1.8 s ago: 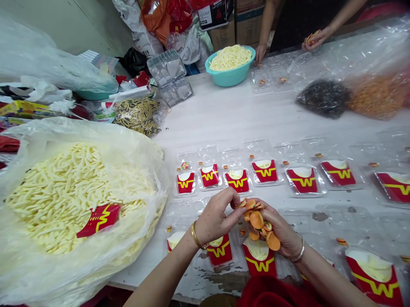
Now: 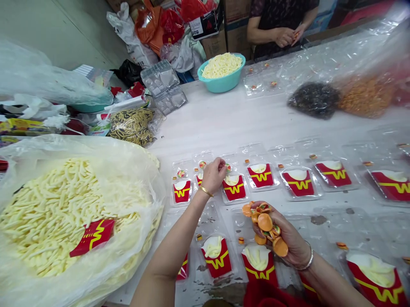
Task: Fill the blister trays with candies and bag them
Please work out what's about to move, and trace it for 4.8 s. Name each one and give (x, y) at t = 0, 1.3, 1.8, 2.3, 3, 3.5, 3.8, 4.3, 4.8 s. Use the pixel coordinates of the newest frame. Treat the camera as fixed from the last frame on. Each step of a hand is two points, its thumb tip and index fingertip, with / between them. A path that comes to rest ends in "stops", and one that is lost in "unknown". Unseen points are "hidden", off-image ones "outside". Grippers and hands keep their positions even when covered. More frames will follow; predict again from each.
handful of orange pizza candies: (266, 228) (294, 217) (309, 222) (335, 220) (367, 222) (409, 229) (409, 227) outside outside
round pizza candy: hidden (256, 155) (267, 153) stops
round pizza candy: hidden hidden (309, 186) (293, 156) (319, 154) stops
round pizza candy: hidden hidden hidden hidden (327, 189) (324, 146) (324, 145) (325, 143) (326, 140)
left hand: (226, 168)/(227, 166) (255, 153)/(255, 153) (308, 180)/(301, 182) (293, 154)/(293, 154) (341, 186)/(324, 184) (328, 146)/(328, 150) (381, 166)/(380, 163) (399, 143)/(393, 145) (388, 154)/(383, 158)
right hand: (262, 216)/(256, 208) (291, 208)/(284, 200) (303, 207)/(295, 197) (328, 209)/(317, 197) (366, 208)/(352, 193) (409, 212)/(388, 195) (406, 211)/(389, 197) outside outside

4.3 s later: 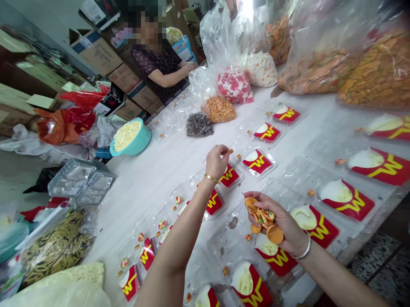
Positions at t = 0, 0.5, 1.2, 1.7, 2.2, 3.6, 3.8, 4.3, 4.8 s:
handful of orange pizza candies: (263, 220) (283, 206) (301, 200) (320, 189) (331, 182) (347, 169) (348, 169) (380, 163) outside
round pizza candy: (230, 152) (242, 146) (246, 145) stops
round pizza candy: hidden hidden (289, 173) (304, 159) (263, 116) hidden hidden (256, 121) (256, 121)
round pizza candy: hidden hidden hidden hidden hidden hidden hidden (370, 130) (362, 113)
left hand: (230, 152)/(230, 154) (242, 152)/(245, 154) (293, 176)/(287, 171) (309, 160)/(302, 161) (265, 118)/(263, 119) (269, 101)/(268, 101) (273, 99)/(271, 99) (380, 122)/(370, 128) (366, 113)/(363, 117)
right hand: (258, 205)/(249, 197) (278, 192)/(269, 184) (298, 184)/(287, 166) (315, 173)/(303, 165) (326, 165)/(316, 165) (345, 152)/(331, 154) (346, 149)/(331, 153) (382, 139)/(362, 141) outside

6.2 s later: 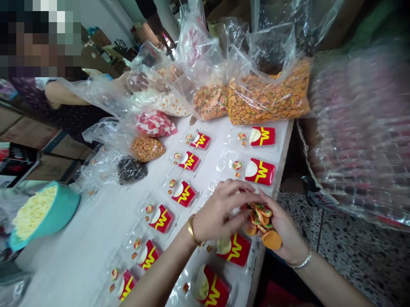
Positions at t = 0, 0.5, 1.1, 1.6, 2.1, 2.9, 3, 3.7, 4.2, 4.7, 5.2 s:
handful of orange pizza candies: (263, 224) (240, 266) (251, 259) outside outside outside outside outside outside outside outside
round pizza candy: hidden (226, 220) (230, 200) stops
round pizza candy: hidden hidden hidden hidden (208, 259) (215, 237) stops
left hand: (248, 207)/(261, 198) (222, 227)/(220, 228) (226, 209)/(229, 204) (207, 272)/(207, 259) (202, 276)/(204, 274) outside outside (190, 306)/(194, 286) outside outside outside
right hand: (257, 193)/(247, 194) (236, 232)/(228, 237) (246, 225)/(235, 230) (224, 279)/(218, 285) (217, 289)/(210, 303) (225, 268)/(217, 276) (220, 273)/(213, 280) outside/(199, 302) outside outside outside

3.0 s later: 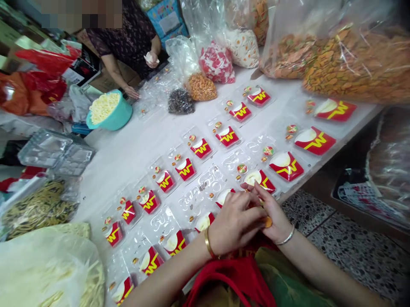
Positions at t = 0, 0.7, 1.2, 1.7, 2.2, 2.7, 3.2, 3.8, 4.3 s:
handful of orange pizza candies: (265, 217) (239, 223) (216, 241) (197, 251) (213, 236) (194, 246) (182, 249) (174, 255) (158, 271)
round pizza candy: hidden hidden (209, 214) (199, 223) (198, 212) (199, 215) stops
round pizza candy: hidden hidden hidden hidden hidden (192, 232) (164, 237) stops
round pizza candy: hidden hidden hidden hidden hidden hidden hidden (147, 272) (137, 261)
left hand: (266, 228)/(271, 219) (214, 199)/(219, 191) (203, 218)/(204, 219) (188, 223)/(191, 223) (194, 212)/(194, 211) (187, 237)/(194, 234) (160, 237)/(161, 237) (140, 276)/(143, 271) (136, 258)/(135, 257)
right hand: (253, 184)/(245, 186) (230, 209)/(227, 195) (205, 226)/(204, 210) (188, 235)/(192, 240) (206, 219)/(203, 213) (187, 235)/(188, 214) (176, 234)/(173, 233) (170, 240)/(163, 242) (154, 251)/(144, 261)

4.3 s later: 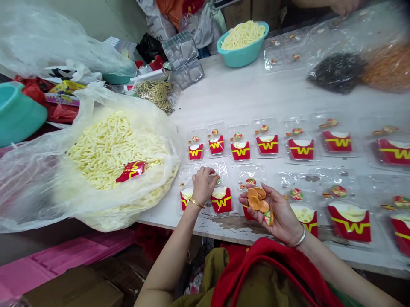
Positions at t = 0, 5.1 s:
right hand: (260, 187)/(249, 187) outside

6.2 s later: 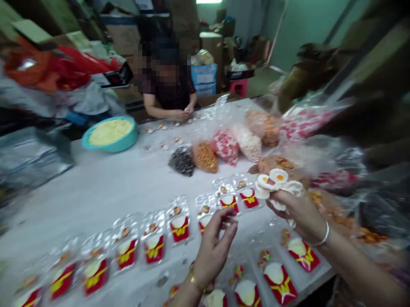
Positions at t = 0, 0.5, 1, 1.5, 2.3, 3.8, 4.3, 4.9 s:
handful of fried egg candies: (277, 185) (159, 300) outside outside outside outside outside outside
fried egg candy: hidden hidden outside outside outside (8, 304) stops
left hand: (233, 225)/(233, 212) outside/(146, 304) outside outside outside outside outside outside
right hand: (268, 193)/(272, 190) outside/(156, 304) outside outside outside outside outside outside

